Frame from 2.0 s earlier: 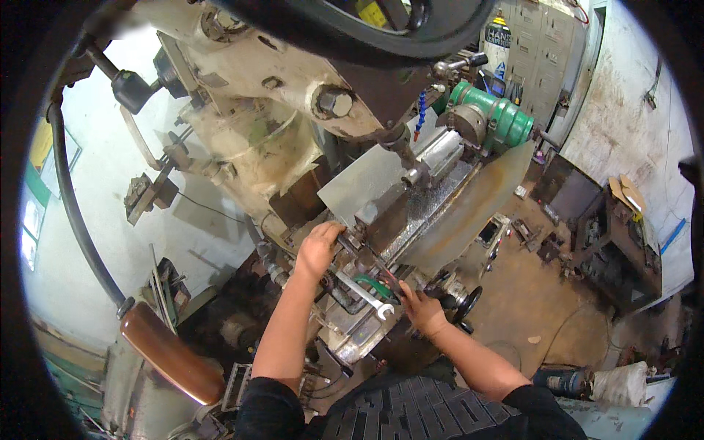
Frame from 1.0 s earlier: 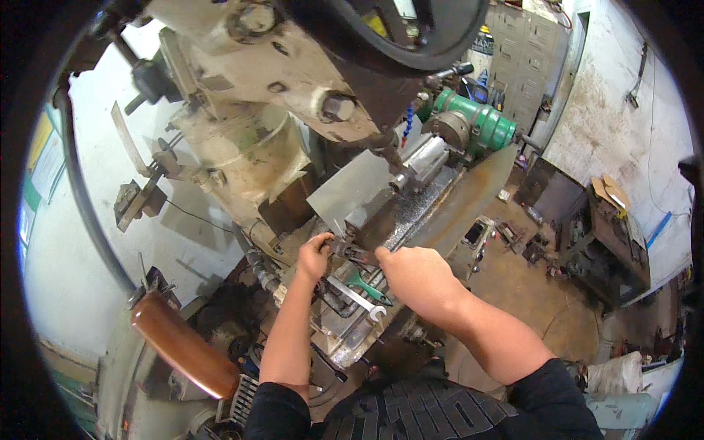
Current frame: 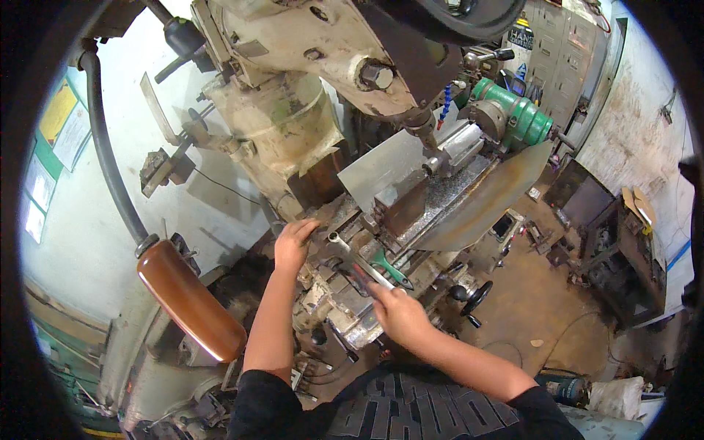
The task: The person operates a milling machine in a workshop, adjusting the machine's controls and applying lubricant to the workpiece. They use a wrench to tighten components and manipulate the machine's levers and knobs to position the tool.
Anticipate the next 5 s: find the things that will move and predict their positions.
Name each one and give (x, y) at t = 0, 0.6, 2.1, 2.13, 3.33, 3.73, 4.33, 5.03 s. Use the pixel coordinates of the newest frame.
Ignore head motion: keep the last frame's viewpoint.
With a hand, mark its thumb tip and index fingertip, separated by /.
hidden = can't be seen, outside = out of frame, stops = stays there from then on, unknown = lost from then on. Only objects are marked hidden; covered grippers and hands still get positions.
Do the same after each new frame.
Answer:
red-handled pipe wrench: (356, 274) (344, 280) (362, 293) stops
long machine lever with brown handle: (137, 231) (137, 231) (101, 195) (102, 184) (152, 137) (150, 139) (154, 147) (136, 184)
left hand: (310, 239)/(317, 222) (113, 257)/(140, 203) (118, 218)/(138, 231) (120, 216)/(142, 232) (170, 160)/(194, 164) (171, 162)/(190, 174) (174, 160)/(190, 173) (159, 190)/(184, 206)
right hand: (378, 305)/(376, 285) (358, 319)/(349, 297) (517, 348)/(520, 349) (520, 352)/(523, 351) (491, 398)/(490, 392) (475, 391)/(474, 389) (499, 362)/(500, 366) (449, 113)/(457, 105)

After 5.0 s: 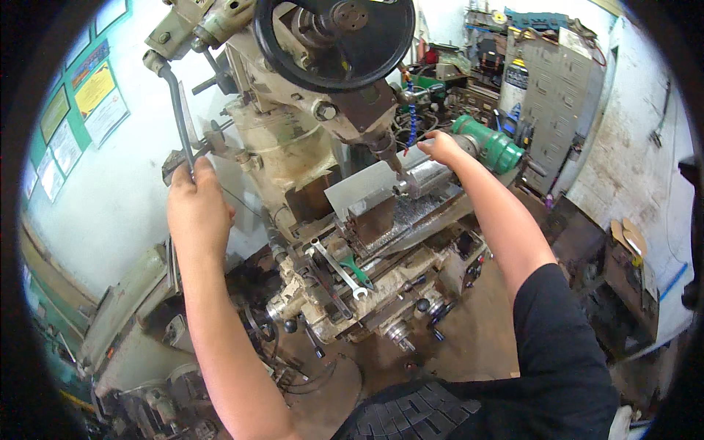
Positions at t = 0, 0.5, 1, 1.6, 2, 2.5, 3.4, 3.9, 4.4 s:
long machine lever with brown handle: (188, 154) (194, 149) (195, 148) (210, 156) (219, 145) stops
blue segmented coolant hose: (412, 123) (407, 103) (411, 100) (412, 110) stops
left hand: (203, 158)/(211, 174) (196, 164)/(205, 180) (197, 162)/(206, 179) (226, 157)/(225, 171) (239, 147)/(236, 157) (241, 142)/(236, 151) (245, 144)/(237, 147) (245, 145)/(237, 148) (233, 217)/(213, 199)
right hand: (416, 145)/(426, 139) (406, 123)/(410, 117) (413, 119)/(416, 112) (497, 147)/(500, 141) (506, 376)/(511, 377) (466, 401)/(465, 404) (458, 402)/(458, 405) (471, 402)/(470, 405) (483, 160)/(484, 152)

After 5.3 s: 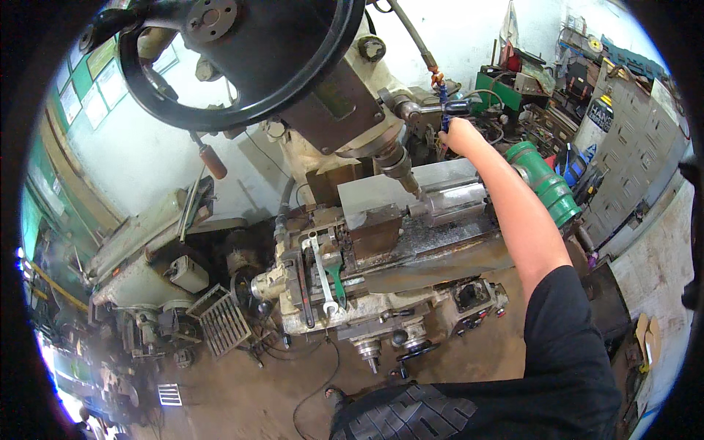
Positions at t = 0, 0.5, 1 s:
left hand: outside/(306, 437) (310, 420)/(307, 416) (309, 419)/(306, 415)
right hand: (440, 136)/(450, 139) (441, 136)/(451, 138) (427, 150)/(437, 159)

